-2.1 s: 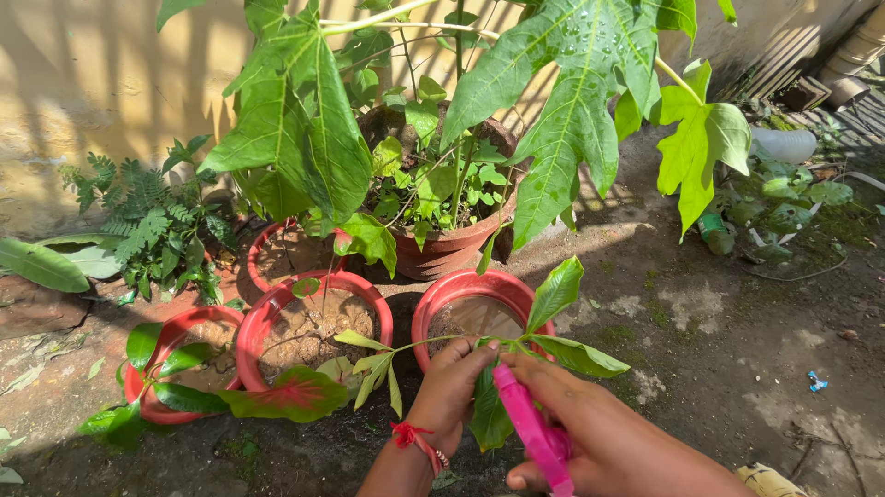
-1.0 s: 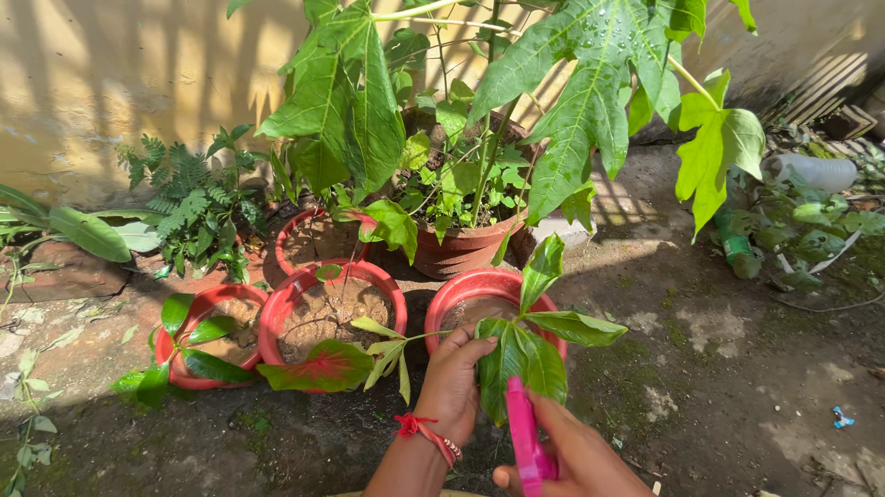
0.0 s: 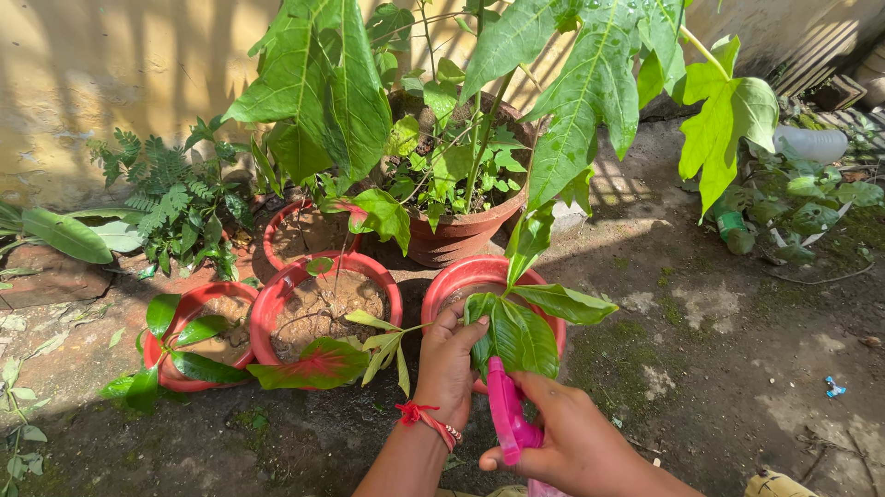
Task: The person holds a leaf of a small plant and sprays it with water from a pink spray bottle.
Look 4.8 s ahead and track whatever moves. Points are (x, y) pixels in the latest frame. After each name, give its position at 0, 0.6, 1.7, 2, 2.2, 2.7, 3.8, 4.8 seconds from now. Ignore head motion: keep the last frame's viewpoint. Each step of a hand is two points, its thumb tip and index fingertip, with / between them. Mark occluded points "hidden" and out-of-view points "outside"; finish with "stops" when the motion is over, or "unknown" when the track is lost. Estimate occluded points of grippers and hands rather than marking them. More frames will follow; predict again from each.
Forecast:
pink spray bottle: (523, 446) (514, 441) (515, 442) (512, 443) (510, 443) (513, 436) (509, 435) (517, 434)
small plant sprig with glossy green leaves: (509, 304) (523, 317) (487, 297) (493, 301) (500, 317) (496, 320) (475, 300) (512, 328)
left hand: (484, 320)/(485, 300) (490, 327)/(491, 312) (469, 327)/(468, 293) (471, 321)/(462, 301) (484, 335)/(471, 305) (464, 324)/(483, 321) (469, 330)/(458, 300) (495, 332)/(504, 346)
right hand: (482, 469)/(501, 374) (475, 460)/(502, 391) (467, 440)/(486, 392) (465, 447)/(498, 401) (465, 447)/(499, 400) (468, 438)/(499, 385) (463, 437)/(497, 366) (472, 427)/(497, 365)

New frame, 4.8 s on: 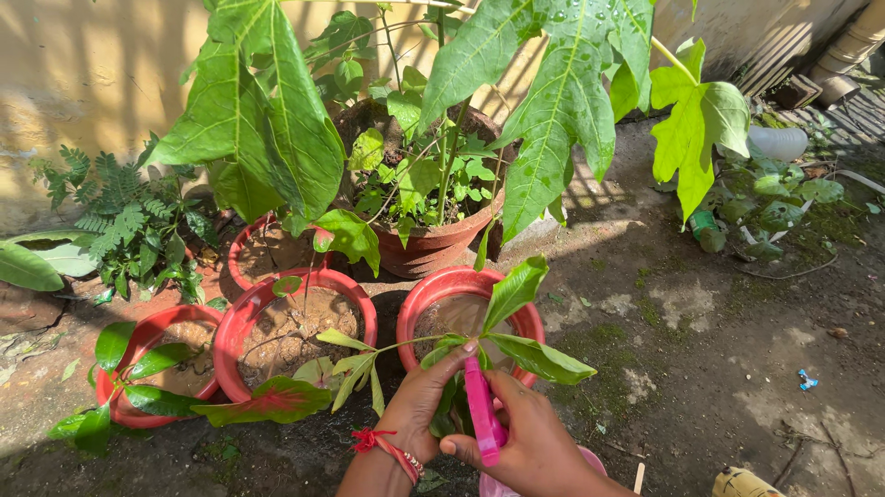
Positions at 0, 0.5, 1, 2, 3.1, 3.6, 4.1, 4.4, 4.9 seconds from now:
pink spray bottle: (494, 451) (492, 452) (492, 454) (478, 465) (483, 455) (485, 462) (487, 453) stops
small plant sprig with glossy green leaves: (485, 341) (457, 343) (462, 352) (441, 351) (427, 338) (432, 347) (436, 355) (435, 356) (429, 352)
left hand: (468, 346)/(479, 359) (441, 345)/(449, 341) (457, 342)/(461, 344) (431, 337)/(434, 326) (417, 342)/(425, 314) (425, 337)/(423, 332) (431, 342)/(425, 332) (427, 339)/(426, 332) (419, 338)/(419, 329)
right hand: (447, 449)/(471, 380) (443, 452)/(467, 376) (443, 452)/(466, 380) (434, 479)/(466, 407) (435, 459)/(463, 413) (434, 469)/(462, 405) (440, 455)/(458, 400) (432, 453)/(461, 387) (435, 441)/(468, 383)

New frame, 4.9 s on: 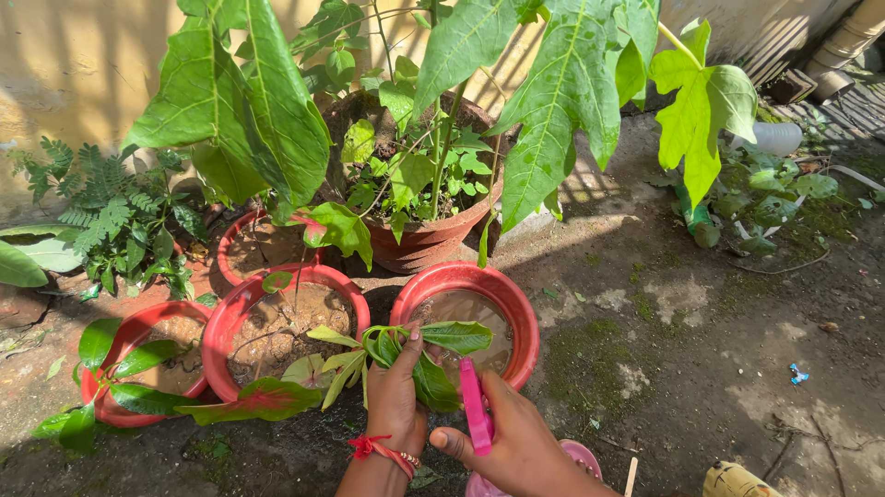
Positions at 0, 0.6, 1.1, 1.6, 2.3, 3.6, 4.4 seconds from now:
pink spray bottle: (484, 445) (495, 441) (506, 429) (509, 391) (519, 414) (489, 433) (496, 423)
small plant sprig with glossy green leaves: (426, 348) (428, 348) (428, 345) (439, 344) (439, 341) (425, 319) (427, 318)
left hand: (415, 334)/(416, 325) (415, 330)/(418, 325) (415, 330)/(421, 330) (433, 340)/(435, 330) (449, 330)/(443, 324) (426, 321)/(427, 313) (435, 315)/(438, 310)
right hand: (432, 439)/(465, 380) (445, 414)/(452, 399) (480, 415)/(460, 360) (523, 350)/(511, 299) (487, 426)/(484, 339) (440, 432)/(457, 350) (452, 422)/(469, 358)

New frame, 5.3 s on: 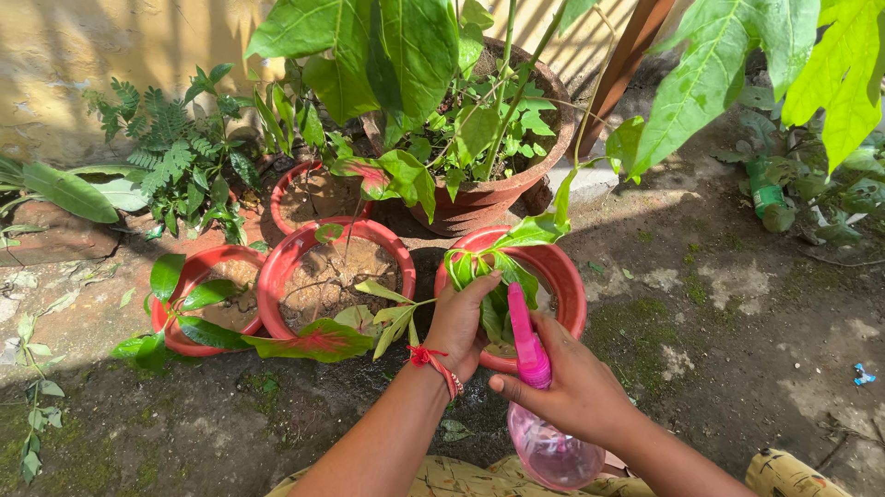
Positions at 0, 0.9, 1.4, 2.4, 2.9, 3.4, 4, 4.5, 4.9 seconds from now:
pink spray bottle: (541, 395) (532, 401) (533, 395) (528, 396) stops
left hand: (497, 274)/(480, 249) (490, 269)/(499, 260) (493, 273)/(497, 245) (490, 273)/(494, 250) (488, 272)/(497, 256) (485, 274)/(488, 251) (482, 275)/(487, 264) (482, 271)/(494, 259) (481, 271)/(494, 258)
right hand: (493, 386)/(521, 318) (488, 399)/(512, 317) (487, 383)/(514, 311) (483, 389)/(507, 321) (481, 391)/(503, 317) (478, 392)/(503, 315) (480, 387)/(503, 321) (477, 387)/(504, 326) (478, 385)/(505, 310)

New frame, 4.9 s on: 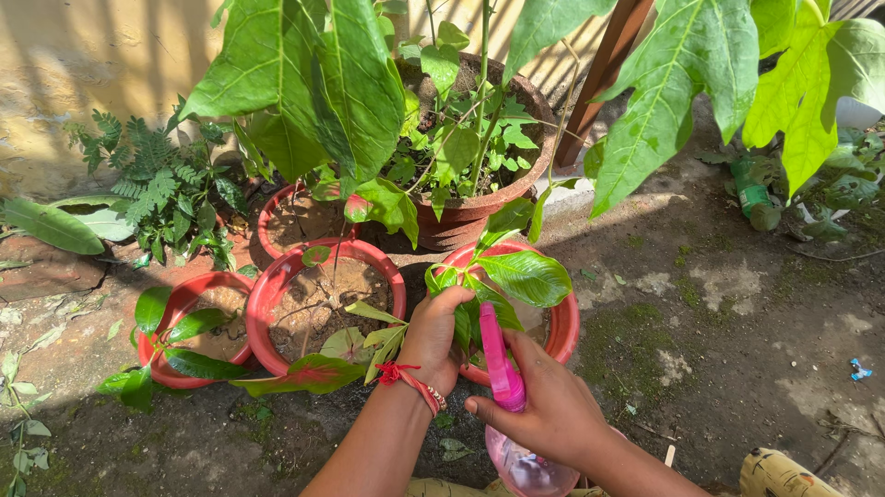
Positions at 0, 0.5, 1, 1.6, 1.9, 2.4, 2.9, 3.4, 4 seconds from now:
small plant sprig with glossy green leaves: (485, 271) (486, 270) (487, 270) (487, 269) (487, 269) (482, 265) (474, 263) (473, 264) (463, 263)
left hand: (469, 290)/(482, 275) (468, 289)/(480, 277) (469, 290)/(481, 275) (468, 290)/(480, 275) (468, 290)/(480, 274) (478, 294)/(475, 272) (478, 308)/(475, 285) (477, 305)/(476, 283) (468, 298)/(465, 283)
right hand: (470, 406)/(494, 327) (470, 404)/(493, 332) (471, 406)/(494, 340) (472, 409)/(494, 328) (472, 412)/(494, 333) (471, 406)/(494, 327) (469, 411)/(492, 331) (467, 410)/(492, 330) (461, 425)/(488, 341)

